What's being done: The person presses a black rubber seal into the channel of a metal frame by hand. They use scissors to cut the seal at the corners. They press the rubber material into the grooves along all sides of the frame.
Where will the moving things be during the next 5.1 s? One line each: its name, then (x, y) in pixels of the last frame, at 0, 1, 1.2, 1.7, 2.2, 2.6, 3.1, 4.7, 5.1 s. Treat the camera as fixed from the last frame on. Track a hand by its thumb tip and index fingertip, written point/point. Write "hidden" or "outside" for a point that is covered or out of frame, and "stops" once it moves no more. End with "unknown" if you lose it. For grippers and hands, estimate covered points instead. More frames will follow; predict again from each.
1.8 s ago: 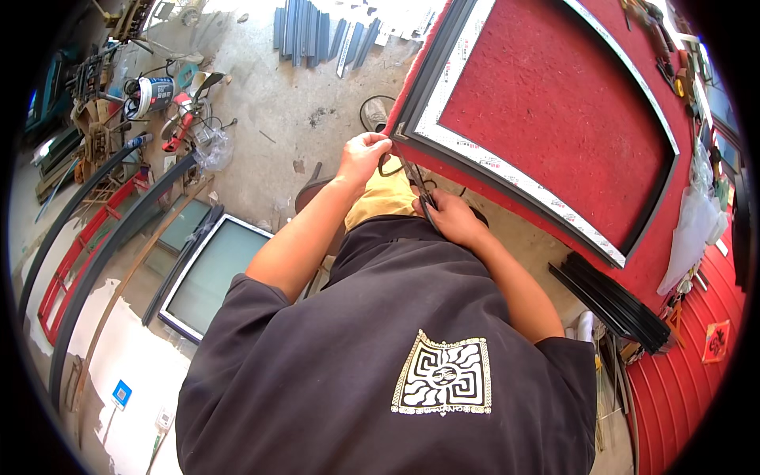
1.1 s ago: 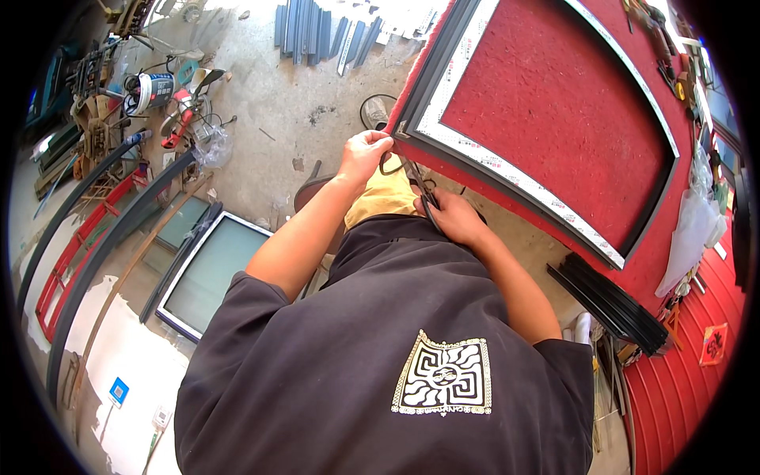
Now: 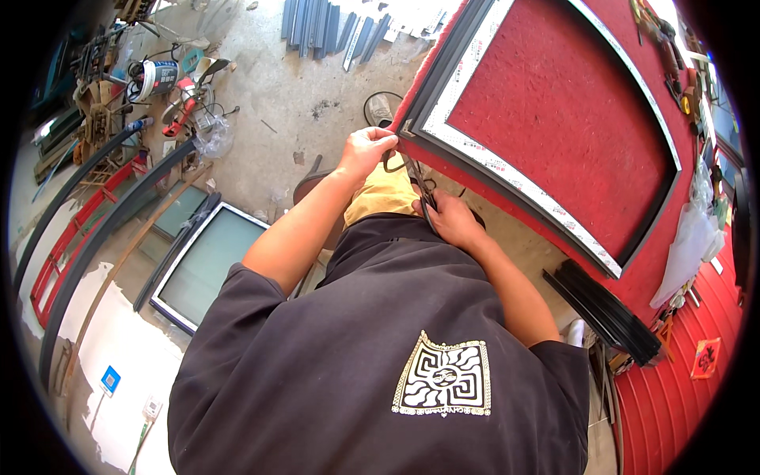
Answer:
black-handled scissors: (422, 186) (419, 187) (419, 187) (422, 186) (434, 179) (432, 175) (422, 165) stops
black rubber seal strip: (386, 159) (385, 160) (385, 161) (384, 160) (383, 131) (380, 117) stops
left hand: (395, 134)/(395, 135) (395, 136)/(393, 136) (395, 136)/(393, 136) (393, 135)/(392, 136) (389, 134)/(388, 129) (380, 119)/(383, 113) (381, 122)/(389, 117) stops
right hand: (413, 199)/(434, 207) (407, 203)/(430, 204) (406, 204)/(431, 204) (411, 203)/(432, 200) (431, 190)/(435, 209) (434, 179)/(439, 205) (428, 167)/(432, 198) stops

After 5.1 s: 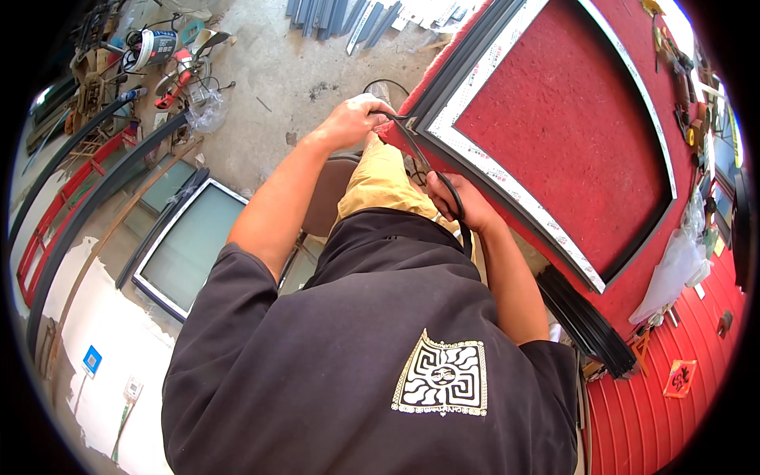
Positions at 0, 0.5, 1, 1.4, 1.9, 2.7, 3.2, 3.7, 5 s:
black-handled scissors: (427, 166) (428, 167) (519, 151) (532, 123) (531, 133) stops
black rubber seal strip: (384, 114) (383, 114) (392, 120) (395, 117) (394, 116) (401, 118) (401, 122) (404, 122) (407, 125)
left hand: (384, 118)/(391, 113) (385, 116)/(391, 112) (389, 119)/(393, 118) (393, 116)/(395, 121) (397, 117)/(400, 123) (400, 116)/(404, 125) (401, 120)/(406, 125) (399, 124)/(404, 123) (409, 127)/(405, 133)
right hand: (427, 169)/(436, 197) (433, 166)/(438, 199) (493, 163)/(499, 168) (521, 142)/(533, 136) (404, 118)/(403, 112) (405, 122)/(409, 118) (406, 126)/(411, 123) (413, 123)/(417, 118) (418, 105)/(413, 100)

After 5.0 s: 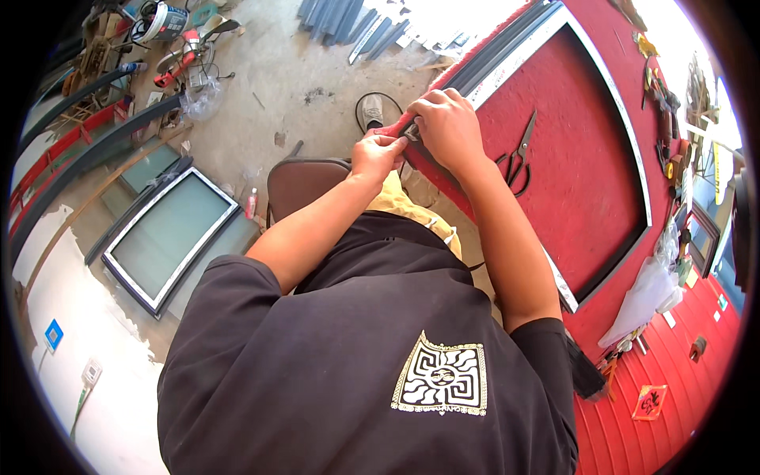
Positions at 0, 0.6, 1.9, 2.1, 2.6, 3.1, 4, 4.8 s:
black rubber seal strip: (406, 133) (405, 139) (410, 138) (411, 138) (413, 165) (420, 166) (426, 163) (425, 160)
right hand: (421, 114)/(417, 109) (413, 118)/(412, 118) (418, 111)/(421, 104) (424, 102)/(425, 101) (414, 179)/(426, 168) (426, 184)/(424, 190) (437, 176)/(446, 180) (439, 173)/(447, 176)

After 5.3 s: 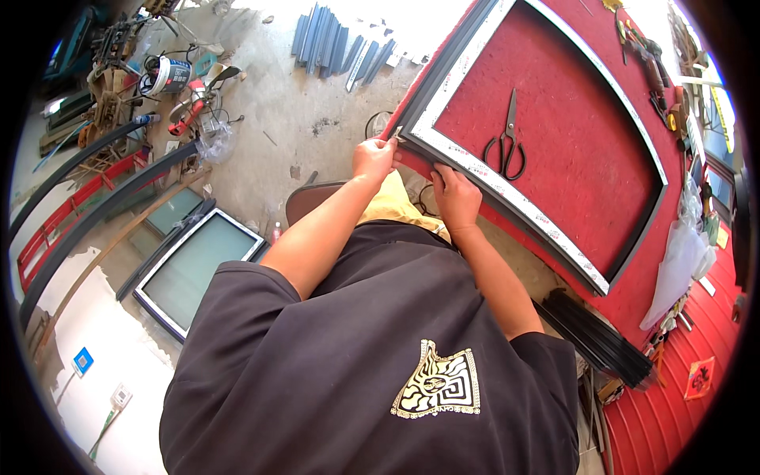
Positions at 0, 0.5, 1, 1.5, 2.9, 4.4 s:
black rubber seal strip: (417, 158) (418, 156) (420, 157) (418, 156) (424, 159) (450, 181)
left hand: (395, 136)/(395, 146) (393, 126)/(388, 126) (405, 146)/(399, 159) (406, 143)/(401, 153) (415, 150)/(412, 161) (429, 157)/(422, 164)
right hand: (435, 170)/(439, 166) (435, 172)/(437, 166) (435, 171)/(437, 166) (434, 172)/(437, 168) (433, 169)/(437, 166) (462, 189)/(467, 191)

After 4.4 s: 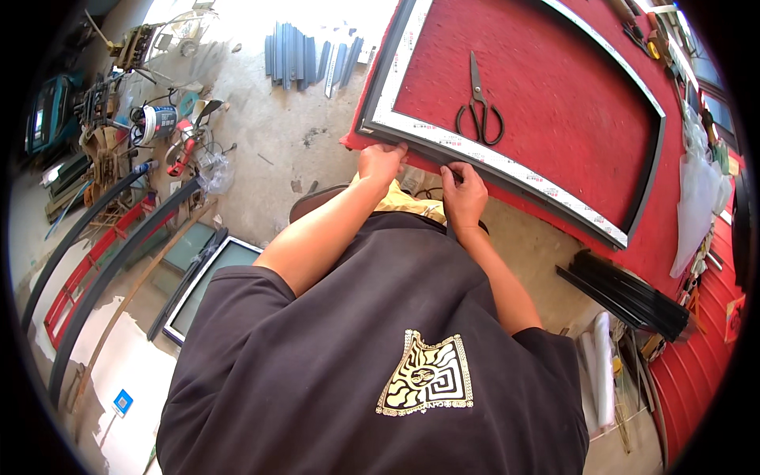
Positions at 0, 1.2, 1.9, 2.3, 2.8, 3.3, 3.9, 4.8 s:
black rubber seal strip: (432, 160) (433, 156) (435, 156) (441, 156) (472, 171) (469, 171) (466, 168) (489, 185)
left hand: (407, 142)/(403, 150) (406, 179)/(418, 148) (419, 181)/(431, 152) (419, 179)/(437, 153) (417, 180)/(444, 155) stops
right hand: (445, 166)/(451, 167) (442, 161)/(447, 161) (441, 160)/(447, 159) (445, 162)/(451, 161) (482, 176)/(487, 175) (481, 177)/(484, 175) (475, 184)/(477, 170) (463, 192)/(472, 165)

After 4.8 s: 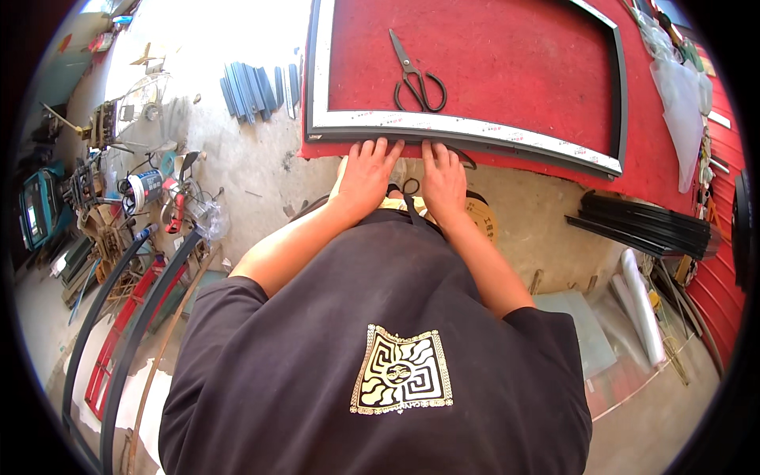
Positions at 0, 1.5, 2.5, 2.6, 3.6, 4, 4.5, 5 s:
black rubber seal strip: (451, 151) (435, 147) (455, 150) (453, 150) (468, 163) (467, 171) (495, 205) (528, 238)
left hand: (383, 166)/(401, 138) (373, 165)/(378, 138) (348, 171)/(354, 136) (347, 172)/(353, 136) (342, 173)/(355, 141) (341, 177)/(358, 145) (342, 179)/(359, 145) (343, 183)/(345, 147)
right hand: (429, 166)/(428, 138) (401, 168)/(394, 138) (432, 173)/(428, 141) (431, 173)/(426, 141) (444, 174)/(446, 150) (461, 173)/(471, 171) (535, 231)/(533, 242) (619, 272)/(600, 286)

